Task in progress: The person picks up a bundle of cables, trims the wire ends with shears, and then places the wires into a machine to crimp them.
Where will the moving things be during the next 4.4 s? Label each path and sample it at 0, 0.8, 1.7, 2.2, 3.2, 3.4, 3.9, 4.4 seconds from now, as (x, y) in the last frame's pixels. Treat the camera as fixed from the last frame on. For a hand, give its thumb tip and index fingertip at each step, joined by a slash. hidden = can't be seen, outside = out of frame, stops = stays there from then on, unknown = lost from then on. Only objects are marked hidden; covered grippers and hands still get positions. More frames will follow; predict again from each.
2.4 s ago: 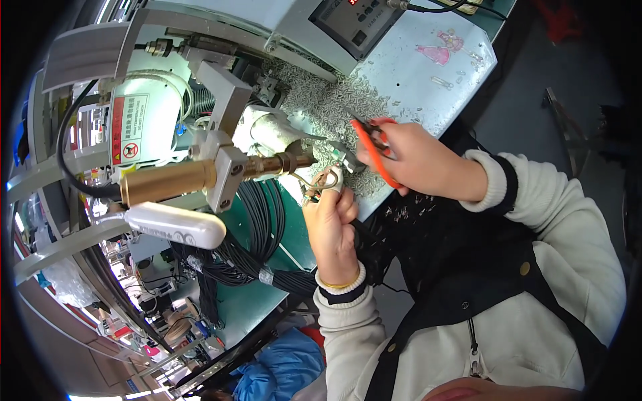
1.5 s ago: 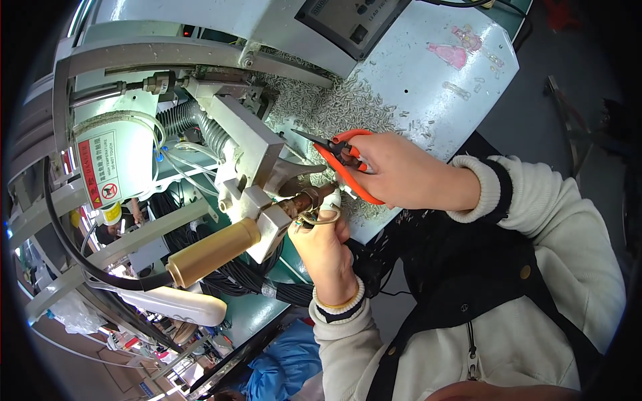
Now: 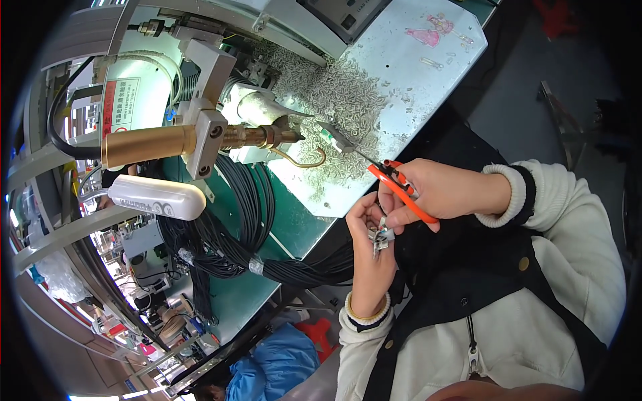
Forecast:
orange-handled shears: (398, 183) (414, 221) (399, 198) (400, 210) (331, 120) (332, 124) (344, 125) (369, 201)
bundle of black cables: (276, 270) (276, 269) (277, 268) (276, 267) (268, 250) (267, 245) (271, 256) (273, 266)
left hand: (391, 224)/(374, 195) (378, 223)/(371, 220) (374, 218)/(362, 214) (365, 219)/(356, 214) (317, 154)/(316, 155) (320, 156)/(317, 157) (327, 168)/(328, 159) (371, 216)/(371, 199)
right hand: (392, 226)/(397, 215) (394, 220)/(373, 211) (394, 207)/(388, 200) (400, 227)/(404, 201) (330, 135)/(339, 134) (332, 137)/(339, 134) (337, 143)/(345, 141) (380, 203)/(367, 192)

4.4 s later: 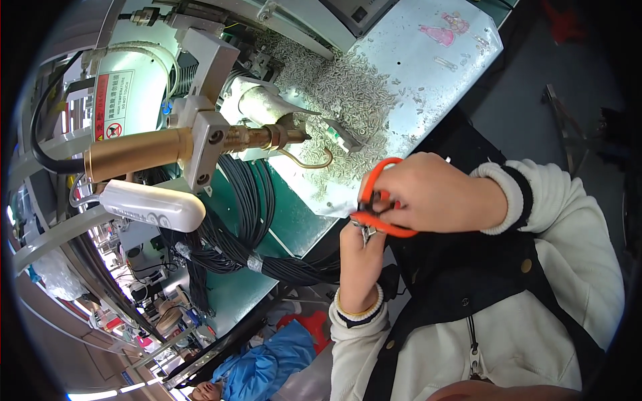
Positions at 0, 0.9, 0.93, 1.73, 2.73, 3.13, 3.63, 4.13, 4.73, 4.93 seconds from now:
orange-handled shears: (376, 204) (413, 202) (414, 202) (417, 202) (404, 212) (408, 182) (341, 112) (341, 113) (384, 151) (400, 166)
bundle of black cables: (275, 267) (276, 271) (276, 271) (276, 266) (278, 267) (278, 265) (273, 257) (268, 246) (268, 267) (269, 272)
left hand: (377, 217)/(377, 200) (376, 218)/(364, 206) (375, 218)/(365, 206) (379, 217)/(363, 214) (369, 222)/(358, 218) (343, 185)/(343, 182) (319, 152)/(322, 147) (321, 150)/(326, 156) (346, 201)/(352, 183) (359, 221)/(364, 196)
right hand: (387, 206)/(375, 194) (396, 205)/(388, 202) (395, 205)/(387, 202) (396, 195)/(390, 189) (404, 229)/(420, 211) (392, 199)/(408, 198) (336, 130)/(346, 132) (337, 130)/(343, 130) (364, 175)/(373, 170) (378, 188)/(383, 181)

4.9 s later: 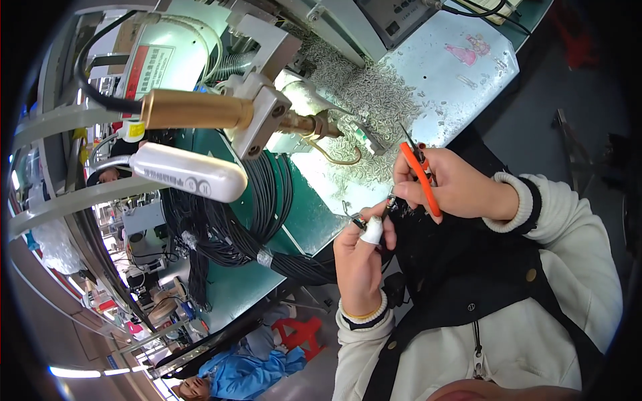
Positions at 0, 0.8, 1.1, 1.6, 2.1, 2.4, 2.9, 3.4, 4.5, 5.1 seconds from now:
orange-handled shears: (419, 172) (439, 211) (433, 232) (436, 231) (442, 215) (437, 212) (426, 213) (429, 223) (414, 221) (370, 118)
left hand: (376, 222)/(382, 199) (410, 233)/(408, 221) (403, 231)/(399, 228) (407, 233)/(403, 227) (403, 232)/(396, 225) (403, 232)/(395, 228) (395, 231)/(386, 232) (397, 232)/(388, 228) (378, 226)/(372, 220) (346, 153)/(345, 148)
right hand: (398, 191)/(403, 185) (427, 224)/(418, 221) (427, 222)/(407, 221) (418, 222)/(407, 221) (413, 225)/(412, 220) (411, 221)/(409, 218) (399, 222)/(399, 222) (409, 226)/(406, 220) (408, 232)/(420, 220) (367, 134)/(376, 137)

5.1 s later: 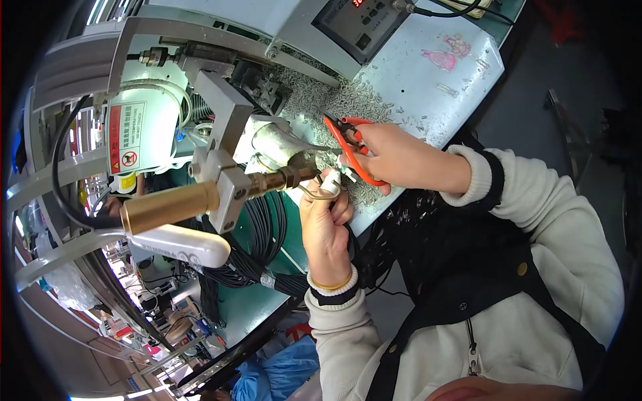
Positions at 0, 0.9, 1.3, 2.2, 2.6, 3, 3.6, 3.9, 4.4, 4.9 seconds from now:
orange-handled shears: (348, 142) (345, 148) (386, 178) (405, 220) (409, 244) (413, 229) (401, 232) (381, 166) (347, 147) (347, 151)
left hand: (329, 178)/(328, 172) (332, 184)/(329, 180) (358, 222)/(359, 211) (381, 243)/(373, 241) (379, 244)/(373, 242) (373, 247)/(363, 241) (362, 231)/(358, 226) (336, 186)/(335, 177) (332, 181)/(330, 176) (333, 182)/(331, 179)
right hand: (345, 159)/(356, 160) (341, 165)/(346, 162) (378, 191)/(379, 174) (397, 233)/(387, 227) (395, 241)/(389, 231) (392, 251)/(391, 234) (396, 245)/(409, 235) (368, 182)/(382, 185) (343, 161)/(351, 156) (344, 163)/(355, 159)

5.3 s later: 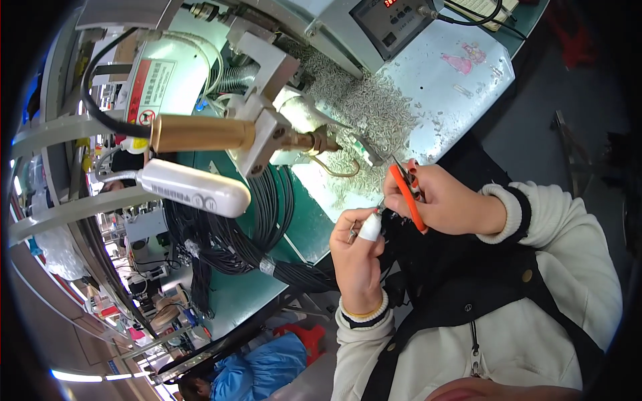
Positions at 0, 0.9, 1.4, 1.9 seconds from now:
orange-handled shears: (408, 189) (419, 228) stops
left hand: (374, 220)/(372, 212) (381, 242)/(372, 235) (384, 246)/(373, 240) (382, 239)/(375, 233)
right hand: (390, 203)/(399, 203) (420, 254)/(451, 225) (423, 249)/(455, 222) (424, 245)/(450, 221)

